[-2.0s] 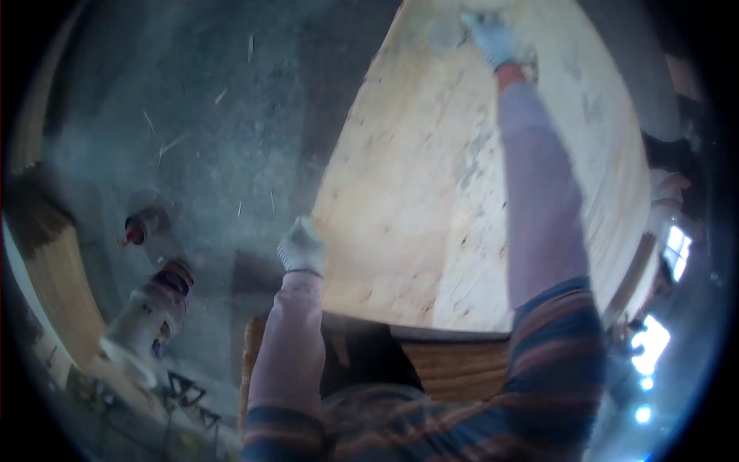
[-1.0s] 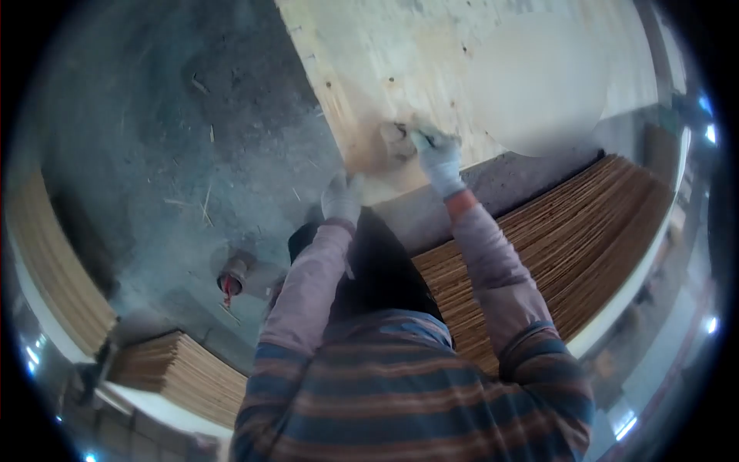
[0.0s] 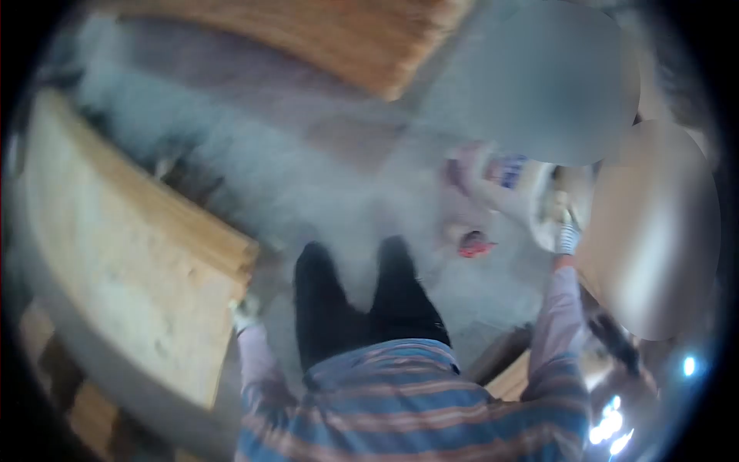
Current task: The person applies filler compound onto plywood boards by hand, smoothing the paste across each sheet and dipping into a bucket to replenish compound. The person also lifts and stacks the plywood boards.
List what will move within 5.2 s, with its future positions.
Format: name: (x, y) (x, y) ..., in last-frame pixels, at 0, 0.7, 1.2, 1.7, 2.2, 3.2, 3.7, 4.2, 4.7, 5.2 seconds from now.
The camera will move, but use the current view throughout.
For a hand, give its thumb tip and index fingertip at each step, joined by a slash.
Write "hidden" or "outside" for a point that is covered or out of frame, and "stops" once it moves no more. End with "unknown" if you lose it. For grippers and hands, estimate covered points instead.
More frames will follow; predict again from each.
large pale plywood sheet: (121, 248) (88, 268) (108, 294) (79, 287) (66, 134) outside stops
putty scraper loaded with filler: (559, 204) hidden hidden hidden hidden (450, 295) (457, 286) (427, 279) (469, 281) (217, 68)
left hand: (232, 300)/(242, 290) (232, 317)/(240, 294) (161, 395)/(160, 383) (150, 355)/(148, 355) (224, 301)/(218, 307) (270, 168)/(288, 157) (266, 160)/(267, 154) (269, 156)/(265, 146) (279, 157)/(267, 158) (124, 64)/(121, 54)
right hand: (559, 215)/(562, 211) (225, 288)/(227, 279) (218, 329)/(240, 319) (257, 260)/(262, 260) (279, 246)/(276, 262) (427, 300)/(418, 296) (448, 289)/(451, 286) (429, 273)/(431, 270) (482, 286)/(479, 279) (184, 63)/(195, 40)

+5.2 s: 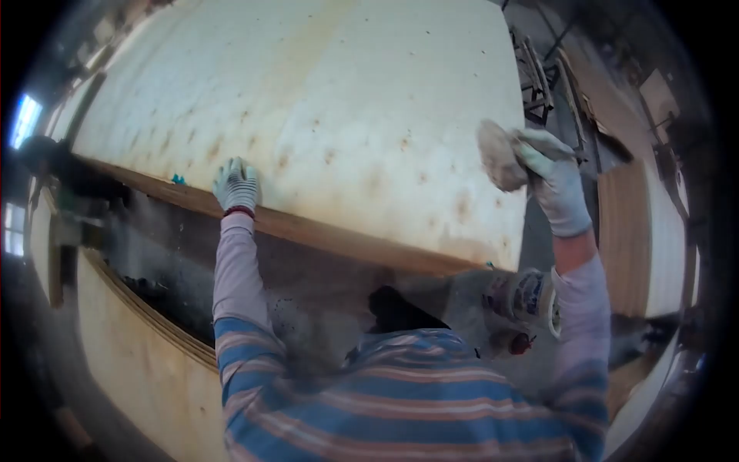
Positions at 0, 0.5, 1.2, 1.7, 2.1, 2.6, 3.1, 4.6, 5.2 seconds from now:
putty scraper loaded with filler: (508, 156) (356, 33) (225, 199) (200, 134) (149, 195) (173, 46) (129, 112) (98, 127) (104, 83)
left hand: (249, 171)/(237, 160) (227, 151)/(218, 138) (188, 155)/(185, 138) (144, 152)/(140, 141) (128, 157)/(133, 139) (101, 135)/(99, 130) (102, 135)/(99, 130) (81, 140)/(82, 133) (84, 122)/(83, 118)
right hand: (524, 147)/(515, 134) (355, 22)/(360, 18) (227, 206)/(224, 193) (191, 125)/(195, 126) (145, 178)/(157, 177) (168, 41)/(168, 40) (125, 112)/(128, 108) (94, 124)/(97, 123) (99, 80)/(101, 79)

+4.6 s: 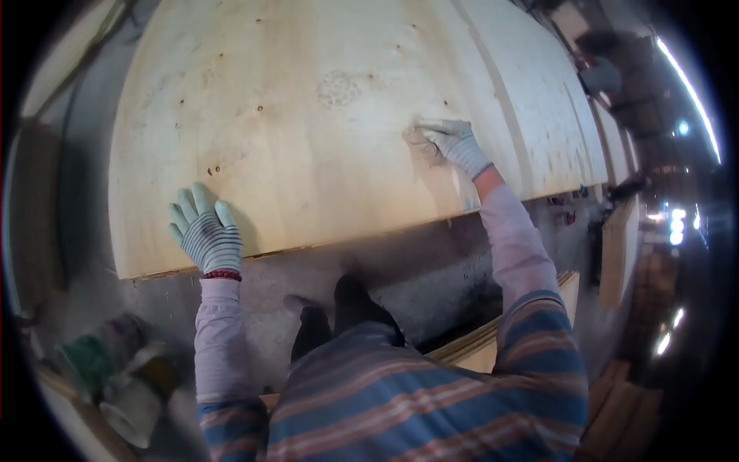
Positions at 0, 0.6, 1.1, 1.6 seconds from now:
putty scraper loaded with filler: (424, 140) (237, 19) (207, 23) (149, 257)
left hand: (219, 208)/(197, 189) (136, 164)/(117, 153) (135, 162)/(117, 151) (125, 180)/(117, 156)
right hand: (429, 133)/(422, 129) (245, 4)/(238, 4) (205, 18)/(214, 11) (154, 260)/(156, 243)

